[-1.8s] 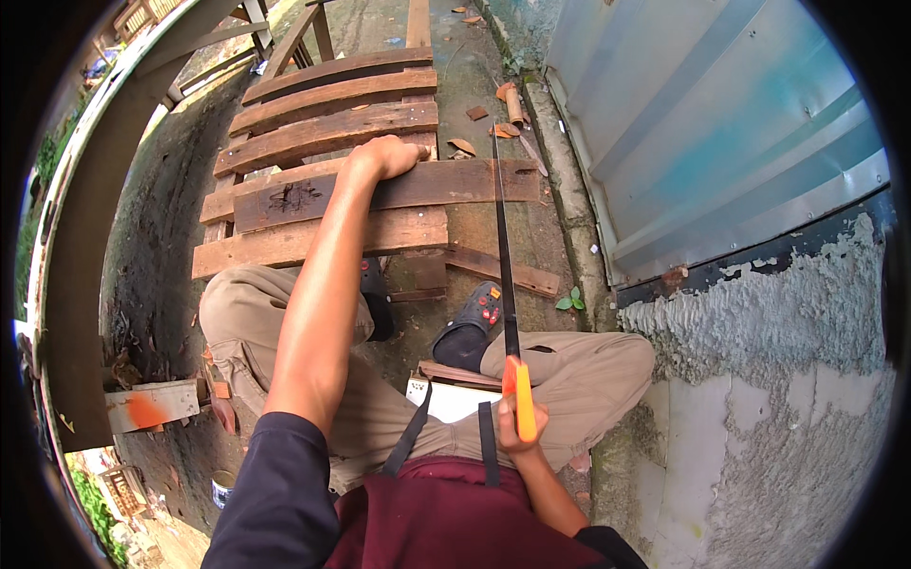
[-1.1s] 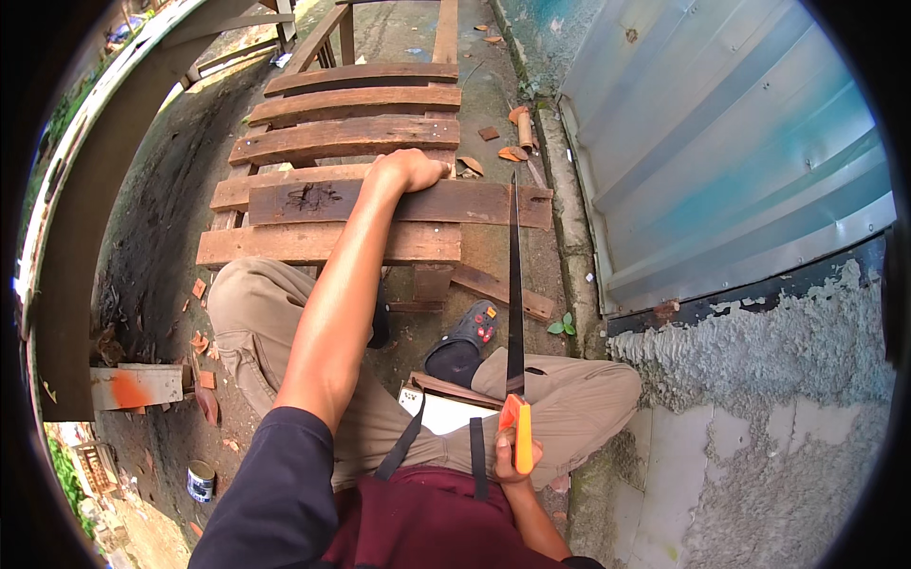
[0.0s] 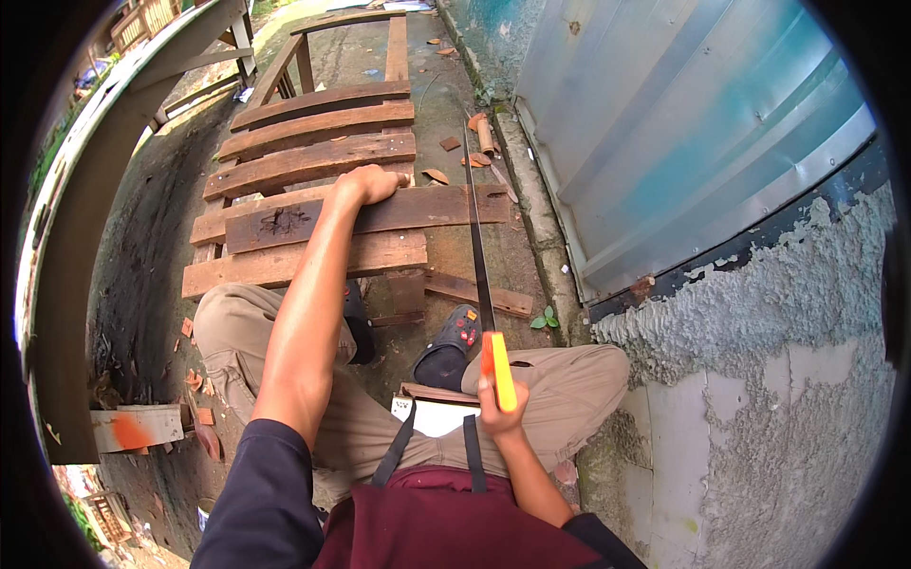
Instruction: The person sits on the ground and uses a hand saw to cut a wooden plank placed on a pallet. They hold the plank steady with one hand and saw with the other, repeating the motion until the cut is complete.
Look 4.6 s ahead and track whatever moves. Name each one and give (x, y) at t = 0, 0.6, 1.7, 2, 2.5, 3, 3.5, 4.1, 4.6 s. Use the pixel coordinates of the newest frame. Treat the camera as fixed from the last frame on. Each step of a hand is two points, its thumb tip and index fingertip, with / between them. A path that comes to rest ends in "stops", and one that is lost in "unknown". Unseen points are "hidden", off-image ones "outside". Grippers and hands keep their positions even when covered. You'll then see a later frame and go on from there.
hand saw with orange-yellow handle: (483, 287) (482, 260) (480, 190) (484, 333) (457, 265) (465, 188) (459, 213) (478, 262) (479, 309)
left hand: (406, 179)/(385, 182) (407, 181)/(385, 183) (408, 181)/(386, 182) (404, 181)/(378, 186) (386, 180)/(367, 182) (388, 169)/(386, 171) (382, 165)/(369, 164) (404, 178)/(381, 181) (406, 182)/(382, 185)
right hand: (480, 380)/(481, 387) (479, 356)/(482, 368) (470, 280)/(471, 295) (488, 416)/(489, 421) (454, 372)/(464, 362) (449, 294)/(457, 290) (448, 315)/(457, 312) (481, 356)/(485, 366) (478, 393)/(479, 399)

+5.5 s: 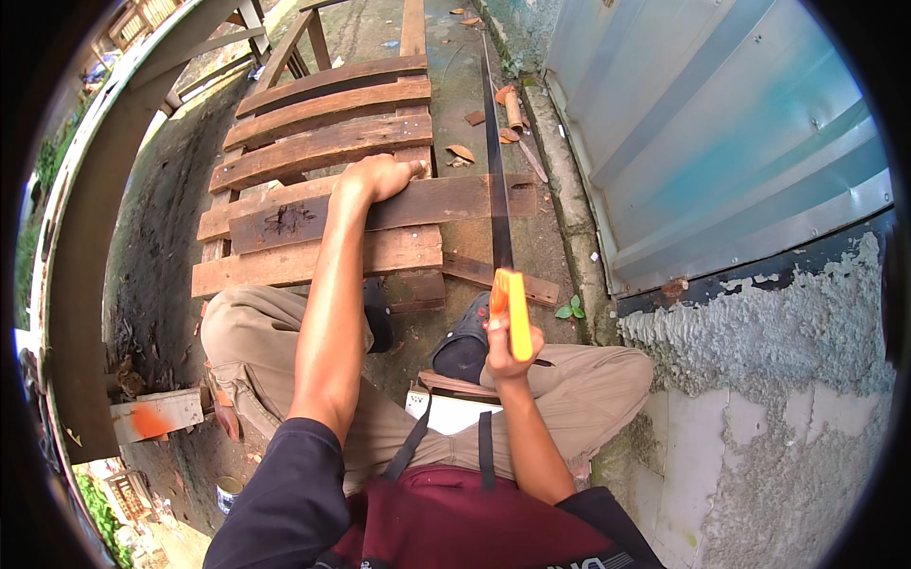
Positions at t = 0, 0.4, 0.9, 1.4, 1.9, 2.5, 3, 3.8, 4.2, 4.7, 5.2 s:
hand saw with orange-yellow handle: (501, 230) (505, 318) (503, 312) (503, 317) (512, 313) (536, 278) (538, 292) (491, 309) (508, 310) (515, 304) (500, 265)
left hand: (421, 167)/(395, 174) (424, 169)/(392, 175) (443, 198)/(417, 184) (447, 228)/(429, 174) (451, 217)/(427, 174) (455, 199)/(415, 147) (464, 232)/(417, 185) (433, 148)/(394, 152) (431, 179)/(400, 175) (428, 159)/(399, 176) (415, 164)/(389, 165)
right hand: (495, 323)/(494, 329) (497, 402)/(499, 406) (492, 395)/(494, 399) (493, 411)/(495, 414) (497, 435)/(506, 421) (563, 400)/(555, 399) (556, 395)/(562, 389) (473, 398)/(480, 407) (488, 396)/(489, 398) (491, 392)/(493, 395) (494, 350)/(491, 356)

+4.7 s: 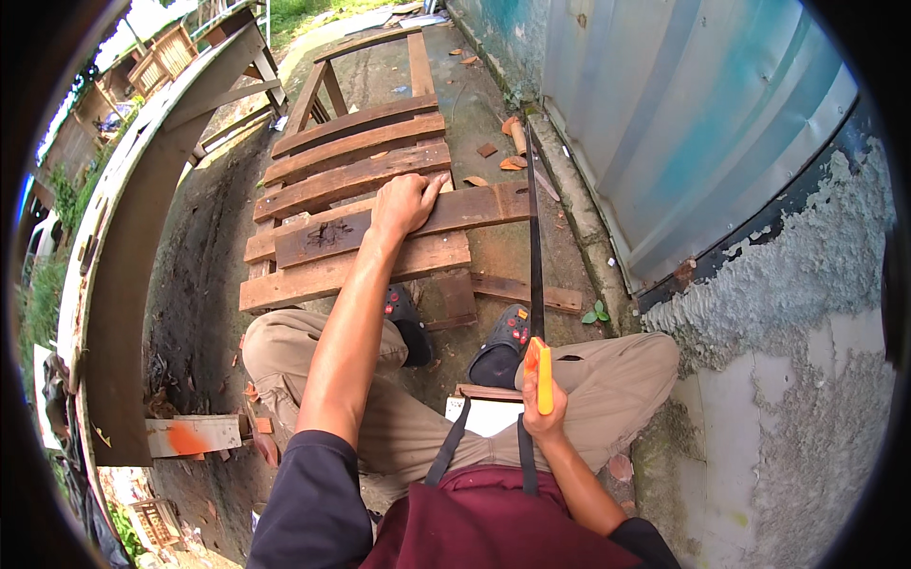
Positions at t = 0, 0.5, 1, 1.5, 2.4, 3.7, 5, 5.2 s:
hand saw with orange-yellow handle: (537, 296) (518, 256) (508, 221) (526, 305) (510, 225) (515, 267) (527, 318) (522, 295)
left hand: (447, 177)/(424, 196) (437, 184)/(414, 189) (428, 186)/(414, 191) stops
right hand: (524, 378)/(525, 384) (521, 331)/(520, 340) (514, 291)/(517, 311) (537, 388)/(530, 381) (516, 296)/(517, 306) (522, 344)/(520, 348) (533, 400)/(531, 379) (531, 380)/(528, 368)

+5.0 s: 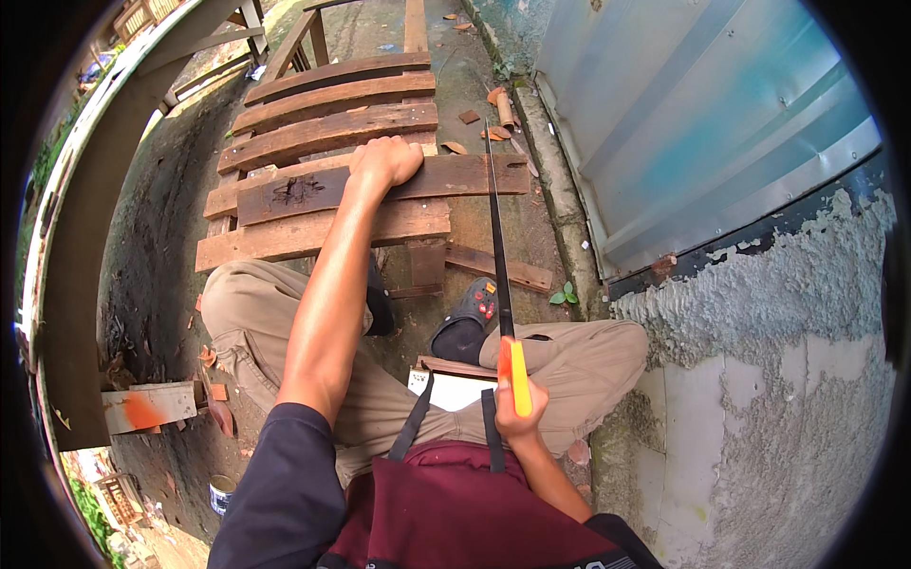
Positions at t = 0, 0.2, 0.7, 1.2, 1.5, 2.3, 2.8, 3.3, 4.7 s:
hand saw with orange-yellow handle: (504, 294) (502, 270) (505, 320) (498, 238) (503, 260) (497, 163) (498, 181) (505, 273) (500, 180)
right hand: (505, 381)/(503, 359) (505, 362)/(503, 348) (509, 411)/(505, 394) (497, 322)/(498, 331) (507, 349)/(506, 353) (497, 240)/(497, 258) (498, 261)/(497, 277) (512, 359)/(505, 360) (501, 257)/(501, 273)

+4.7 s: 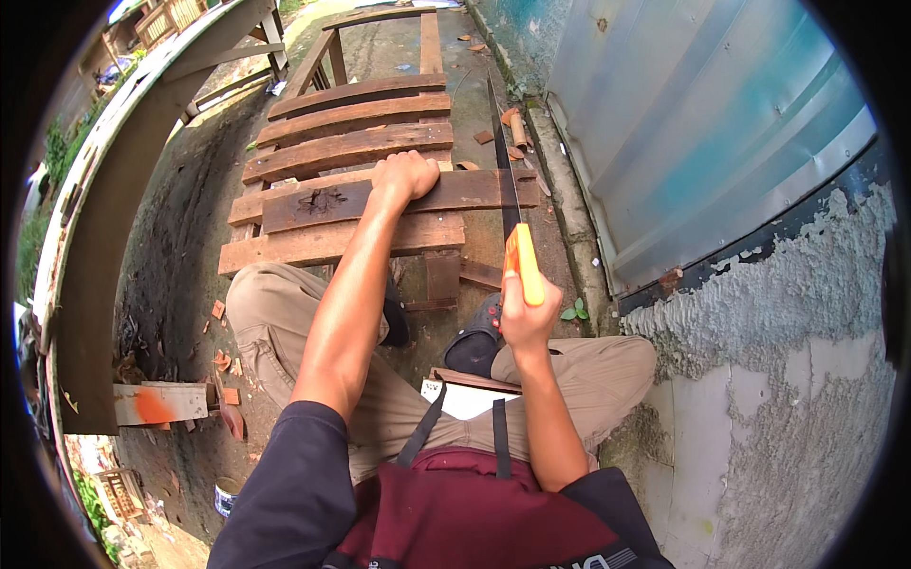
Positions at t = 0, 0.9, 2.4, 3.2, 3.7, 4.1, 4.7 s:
hand saw with orange-yellow handle: (510, 199) (513, 309) (514, 226) (504, 223) (506, 173) (513, 284) (513, 294)
right hand: (511, 272)/(511, 287) (514, 389)/(509, 381) (517, 305)/(512, 319) (499, 302)/(500, 309) (501, 247)/(500, 254) (514, 367)/(514, 373) (514, 380)/(513, 382)

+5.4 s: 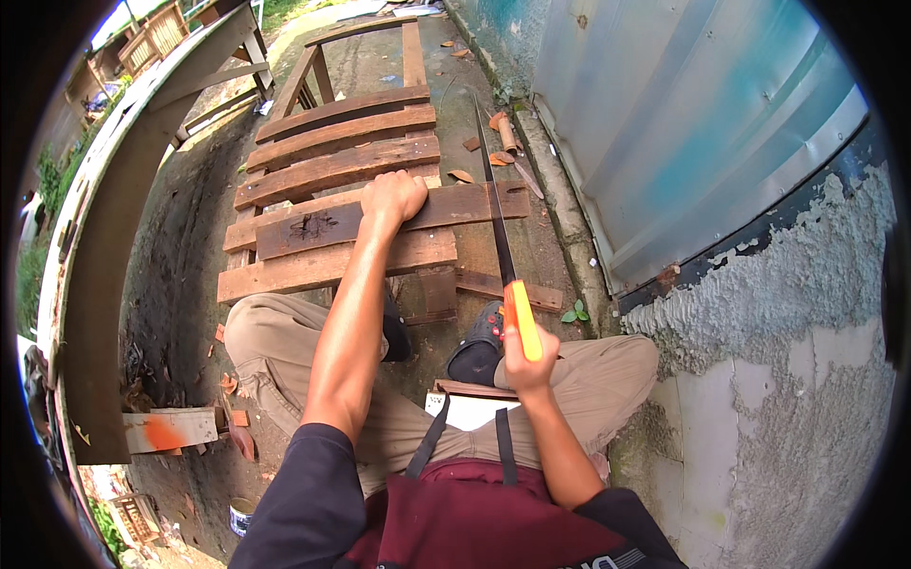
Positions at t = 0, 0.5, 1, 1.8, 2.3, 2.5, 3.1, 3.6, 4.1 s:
hand saw with orange-yellow handle: (503, 246) (509, 322) (513, 324) (503, 243) (510, 320) (495, 201) (497, 221) (496, 213) (503, 217)
left hand: (414, 180)/(400, 187) (407, 180)/(394, 188) (407, 184)/(395, 191) (414, 179)/(402, 187) (409, 184)/(396, 193) (411, 180)/(399, 188) (411, 181)/(399, 189) (415, 172)/(394, 172) (434, 172)/(414, 179)
right hand: (509, 327)/(509, 336) (520, 403)/(515, 393) (521, 399)/(516, 393) (515, 320)/(512, 334) (520, 401)/(517, 400) (502, 271)/(503, 286) (501, 299)/(500, 310) (499, 308)/(509, 285) (509, 293)/(507, 301)

